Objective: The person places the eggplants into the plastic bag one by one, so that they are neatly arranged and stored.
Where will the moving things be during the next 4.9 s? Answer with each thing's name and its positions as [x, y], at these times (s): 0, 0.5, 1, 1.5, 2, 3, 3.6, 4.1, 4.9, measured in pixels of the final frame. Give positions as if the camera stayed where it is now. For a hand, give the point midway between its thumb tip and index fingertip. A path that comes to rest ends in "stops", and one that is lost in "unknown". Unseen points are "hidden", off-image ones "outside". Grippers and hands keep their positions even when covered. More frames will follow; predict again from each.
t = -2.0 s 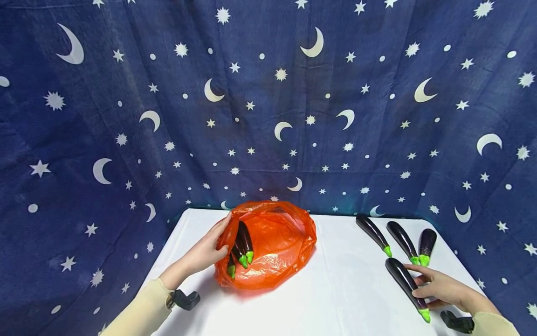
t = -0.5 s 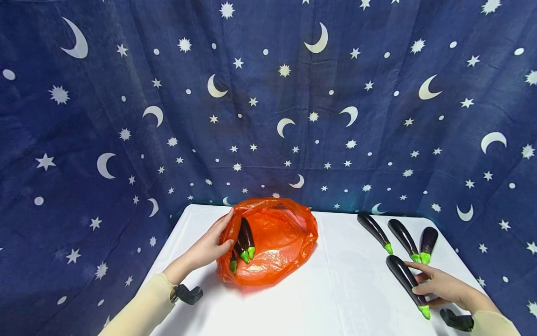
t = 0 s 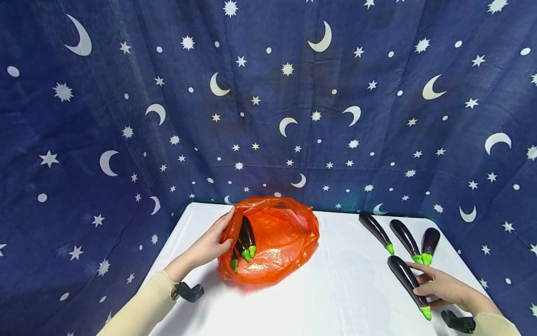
dark purple eggplant with green stem: [409, 284] [409, 284] [409, 285] [409, 284] [405, 280] [346, 248] [299, 242] [271, 230] [258, 224]
right hand: [415, 280] [415, 281] [415, 281] [414, 279] [413, 276] [353, 245] [304, 239] [275, 227] [260, 223]

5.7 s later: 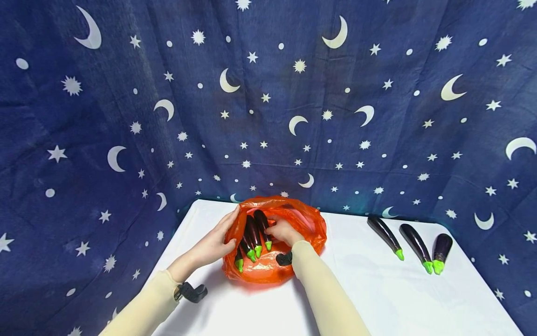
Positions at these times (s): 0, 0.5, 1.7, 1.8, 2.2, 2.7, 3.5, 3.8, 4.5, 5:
right hand: [265, 228] [264, 229] [282, 236] [288, 237] [321, 242] [379, 239] [396, 231] stops

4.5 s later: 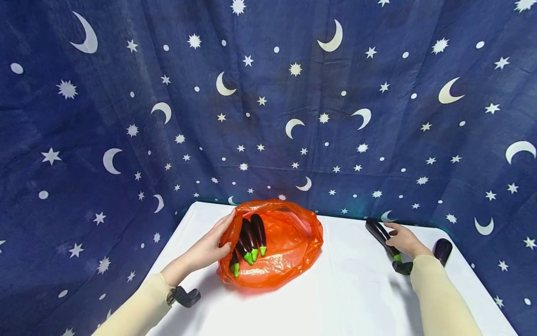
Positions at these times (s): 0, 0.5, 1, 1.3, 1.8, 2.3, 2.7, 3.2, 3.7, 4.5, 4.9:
dark purple eggplant with green stem: [383, 238] [382, 237] [382, 238] [380, 237] [380, 238] [380, 238] [379, 238] [373, 237] [365, 236] [345, 236] [319, 241]
right hand: [391, 235] [391, 236] [391, 237] [389, 236] [388, 238] [389, 237] [387, 237] [380, 235] [373, 233] [353, 234] [326, 238]

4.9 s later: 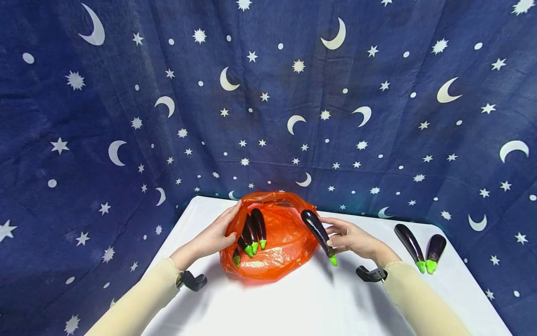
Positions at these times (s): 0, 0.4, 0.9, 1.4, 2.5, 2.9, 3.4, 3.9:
dark purple eggplant with green stem: [320, 234] [292, 233] [277, 224] [271, 221] stops
right hand: [325, 232] [298, 231] [281, 223] [273, 218] [270, 222] [270, 223] [274, 224] [285, 233]

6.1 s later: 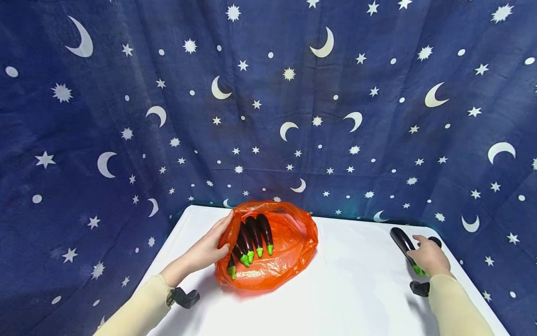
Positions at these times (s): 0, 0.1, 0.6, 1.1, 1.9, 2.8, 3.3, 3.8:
dark purple eggplant with green stem: [406, 247] [406, 247] [404, 247] [392, 250] [374, 255] [370, 256] stops

